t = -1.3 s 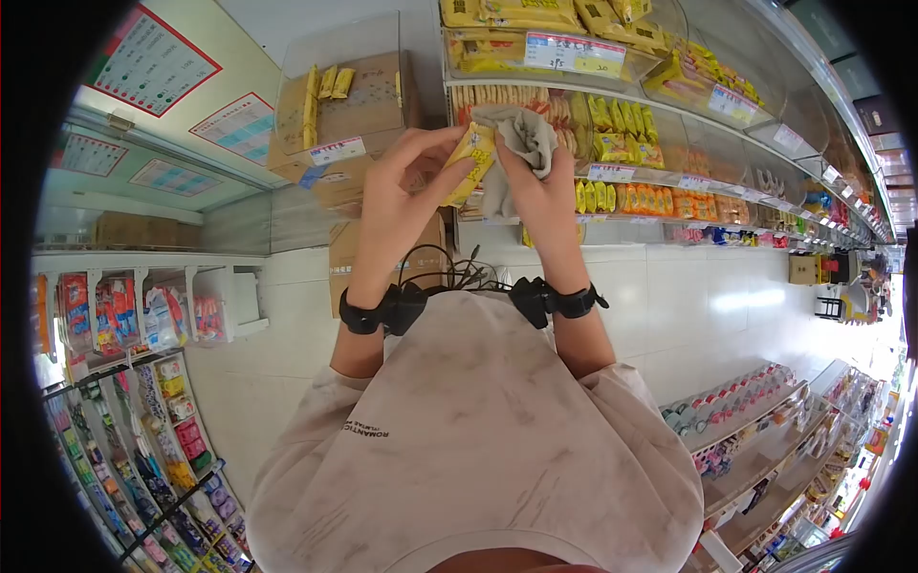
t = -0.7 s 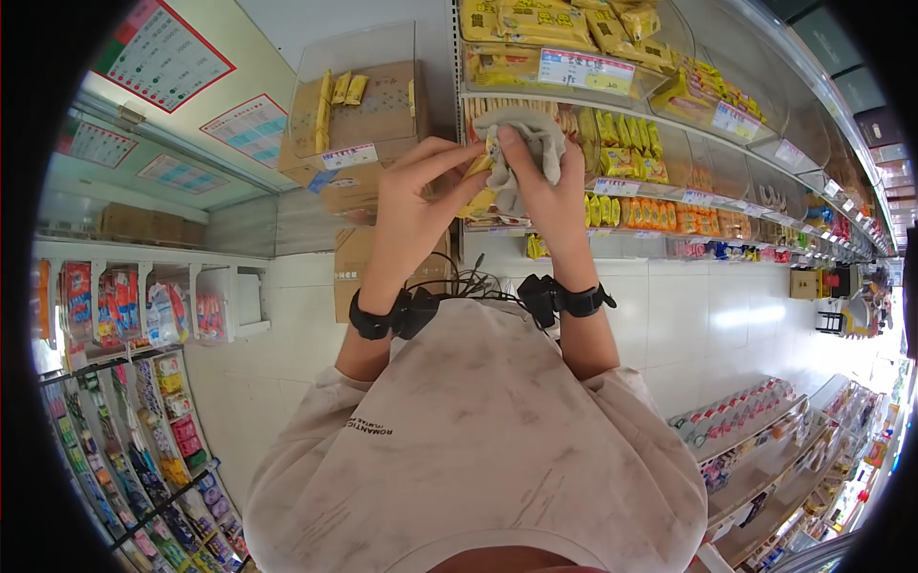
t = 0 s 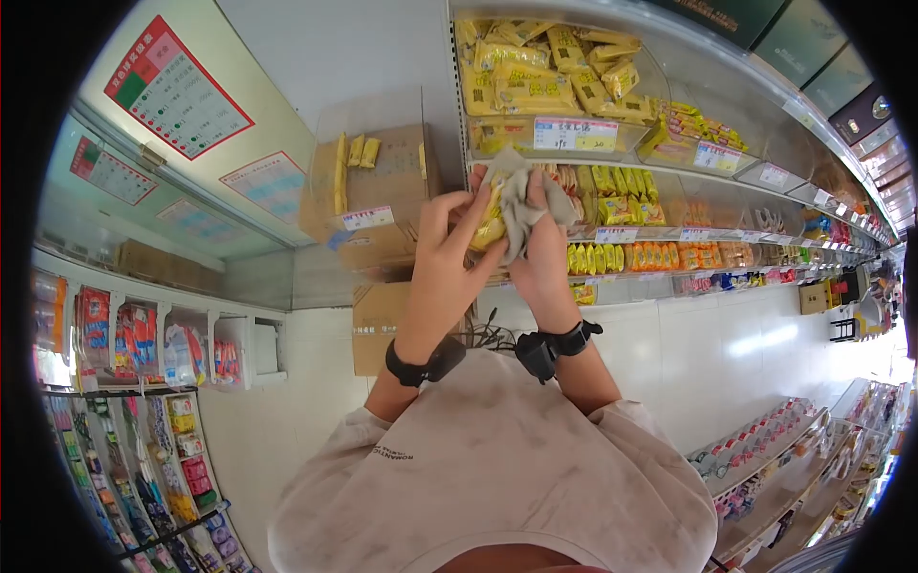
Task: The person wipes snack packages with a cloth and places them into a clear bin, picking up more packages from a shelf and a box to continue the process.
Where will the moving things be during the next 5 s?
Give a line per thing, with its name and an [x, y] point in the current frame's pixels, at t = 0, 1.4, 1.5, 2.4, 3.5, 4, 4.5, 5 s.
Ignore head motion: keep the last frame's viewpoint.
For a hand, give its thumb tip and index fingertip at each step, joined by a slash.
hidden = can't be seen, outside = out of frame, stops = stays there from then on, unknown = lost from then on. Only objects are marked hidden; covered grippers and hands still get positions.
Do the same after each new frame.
gray cleaning cloth: [522, 201] [401, 246] [395, 264] [602, 197] [639, 183] [584, 182] [498, 235] [529, 263]
yellow snack packet: [489, 218] [379, 244] [374, 252] [532, 192] [496, 33] hidden hidden hidden
yellow snack packet: [370, 152] [370, 152] [370, 152] [370, 152] [370, 152] [370, 152] [370, 152] [376, 173]
left hand: [497, 239]/[491, 189] [369, 250]/[369, 235] [357, 253]/[360, 240] [508, 213]/[506, 173] [505, 36]/[490, 21] [411, 63]/[411, 54] [381, 163]/[371, 155] [388, 172]/[373, 160]
right hand: [542, 173]/[505, 161] [386, 260]/[395, 246] [369, 276]/[381, 266] [569, 189]/[580, 160] [620, 172]/[619, 164] [573, 185]/[572, 163] [496, 236]/[500, 210] [522, 260]/[529, 236]

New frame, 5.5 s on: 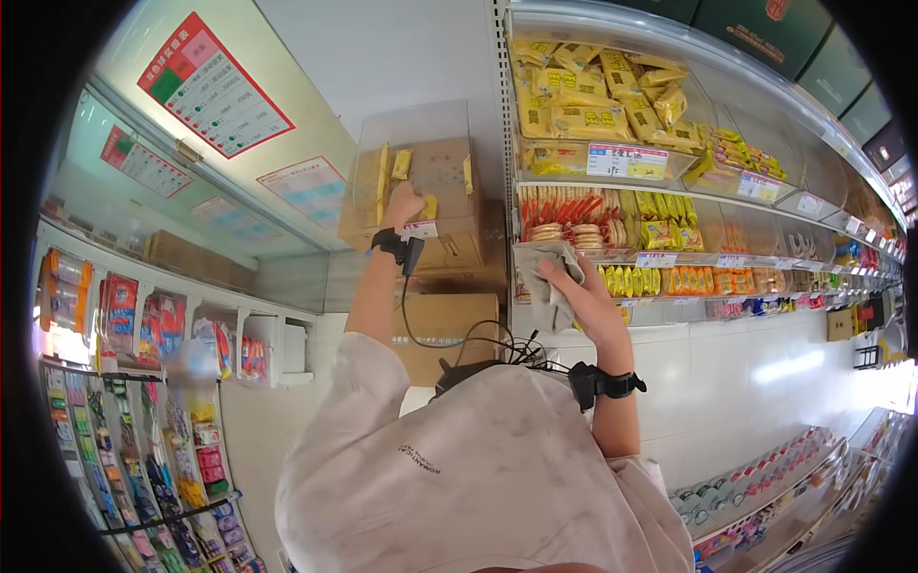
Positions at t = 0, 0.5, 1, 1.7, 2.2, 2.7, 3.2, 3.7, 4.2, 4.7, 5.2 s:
gray cleaning cloth: [549, 278] [544, 254] [502, 271] [529, 272] [532, 271] [539, 274] [553, 285] [545, 269] [564, 271] [549, 260] [554, 264]
yellow snack packet: [426, 208] [452, 207] [462, 250] [474, 254] [478, 250] [483, 247] [504, 255] [480, 249] [501, 252] [486, 242] [495, 245]
left hand: [424, 204]/[416, 195] [436, 202]/[431, 184] [458, 252]/[459, 234] [460, 238]/[463, 227] [464, 239]/[459, 227] [460, 237]/[459, 227] [479, 239]/[484, 231] [465, 239]/[457, 228] [515, 257]/[513, 245] [496, 248]/[495, 234] [496, 246]/[506, 237]
right hand: [547, 262]/[544, 252] [552, 239]/[544, 231] [479, 274]/[488, 274] [509, 262]/[507, 260] [509, 269]/[512, 260] [511, 279]/[516, 261] [522, 280]/[520, 270] [518, 270]/[520, 263] [545, 262]/[543, 244] [528, 262]/[529, 254] [527, 268]/[529, 260]

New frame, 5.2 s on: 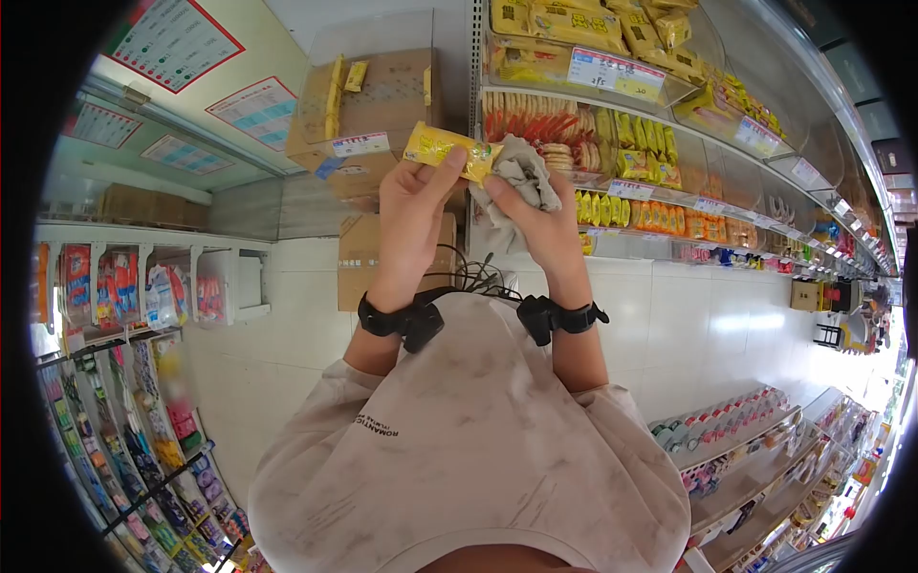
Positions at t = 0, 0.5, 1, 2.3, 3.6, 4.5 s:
gray cleaning cloth: [521, 179] [527, 185] [506, 172] [463, 180] [338, 260] [614, 238]
yellow snack packet: [450, 152] [458, 159] [444, 150] [437, 162] [314, 257] [588, 212]
left hand: [452, 154]/[465, 145] [443, 156]/[458, 148] [461, 174]/[459, 156] [436, 215]/[413, 161] [296, 268]/[316, 258] [573, 204]/[570, 187]
right hand: [489, 182]/[492, 173] [496, 188]/[501, 177] [475, 177]/[480, 162] [479, 174]/[463, 162] [319, 288]/[332, 257] [603, 237]/[597, 224]

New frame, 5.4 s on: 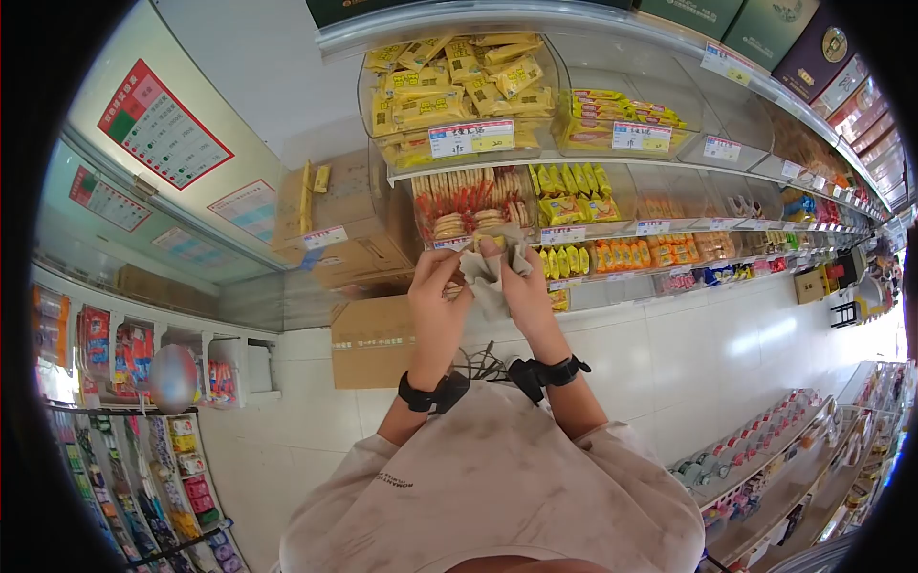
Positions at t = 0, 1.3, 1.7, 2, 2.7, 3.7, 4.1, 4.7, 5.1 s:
gray cleaning cloth: [492, 266] [458, 206] [468, 214] [475, 221] [480, 221] [486, 261] [455, 271] [370, 298] [359, 312]
yellow snack packet: [475, 251] [372, 98] [373, 87] [374, 83] hidden hidden hidden hidden hidden
left hand: [466, 284]/[462, 252] [381, 130]/[366, 107] [379, 109]/[373, 88] [378, 103]/[371, 85] [459, 230]/[450, 198] [456, 262]/[445, 235] [415, 264]/[437, 248] [363, 316]/[358, 284] [350, 315]/[367, 299]
right hand: [492, 247]/[485, 244] [456, 165]/[468, 139] [470, 178]/[474, 157] [481, 178]/[481, 161] [509, 179]/[499, 171] [531, 240]/[498, 237] [454, 294]/[447, 250] [387, 345]/[353, 323] [355, 345]/[338, 322]

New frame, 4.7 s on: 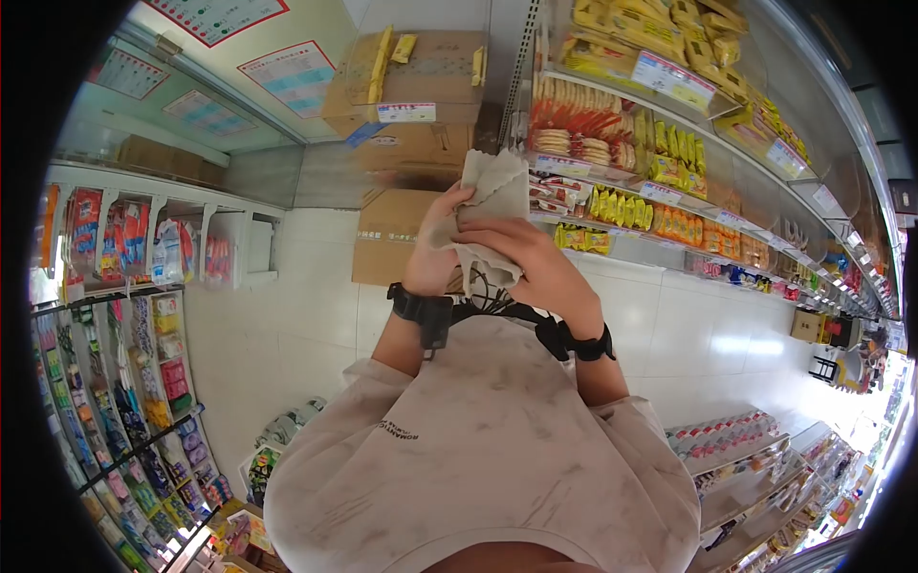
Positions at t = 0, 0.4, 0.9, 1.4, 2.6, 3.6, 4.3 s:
gray cleaning cloth: [491, 203] [464, 216] [498, 181] [520, 164] [538, 117] [514, 135] [502, 155]
yellow snack packet: [376, 85] [376, 85] [376, 85] [382, 71] [500, 121] [496, 139] [473, 128]
left hand: [470, 222]/[465, 181] [440, 214]/[461, 199] [476, 172]/[488, 162] [395, 68]/[388, 64] [496, 141]/[490, 110] [492, 161]/[486, 129] [470, 163]/[461, 140]
right hand: [504, 268]/[470, 232] [466, 260]/[449, 226] [506, 189]/[510, 165] [526, 158]/[524, 144] [575, 103]/[538, 88] [521, 133]/[499, 125] [481, 157]/[481, 145]

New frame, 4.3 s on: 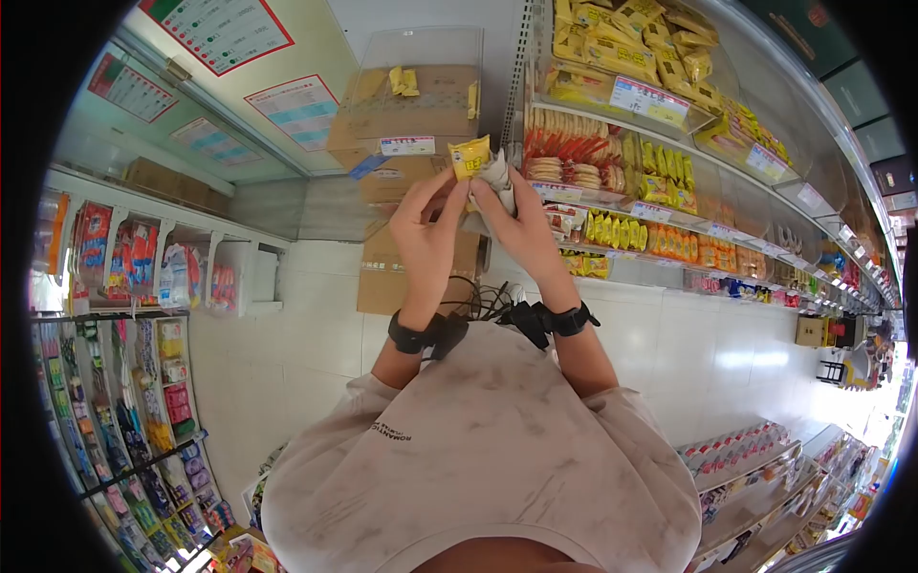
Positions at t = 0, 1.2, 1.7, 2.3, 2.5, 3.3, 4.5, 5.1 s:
gray cleaning cloth: [495, 182] [501, 223] [540, 194] [708, 204] [653, 212] [672, 224] [737, 188] [742, 148]
yellow snack packet: [469, 159] [446, 222] [556, 199] [644, 212] [646, 199] [667, 213] [723, 216] [745, 130]
left hand: [466, 190]/[458, 169] [419, 220]/[429, 207] [535, 230]/[530, 208] [610, 222]/[623, 201] [637, 205]/[637, 172] [669, 185]/[667, 177] [696, 238]/[708, 198] [704, 149]/[720, 123]
right hand: [476, 184]/[476, 174] [489, 218]/[487, 212] [573, 201]/[554, 182] [709, 205]/[706, 193] [647, 227]/[650, 197] [659, 229]/[654, 206] [729, 180]/[727, 177] [728, 158]/[761, 132]

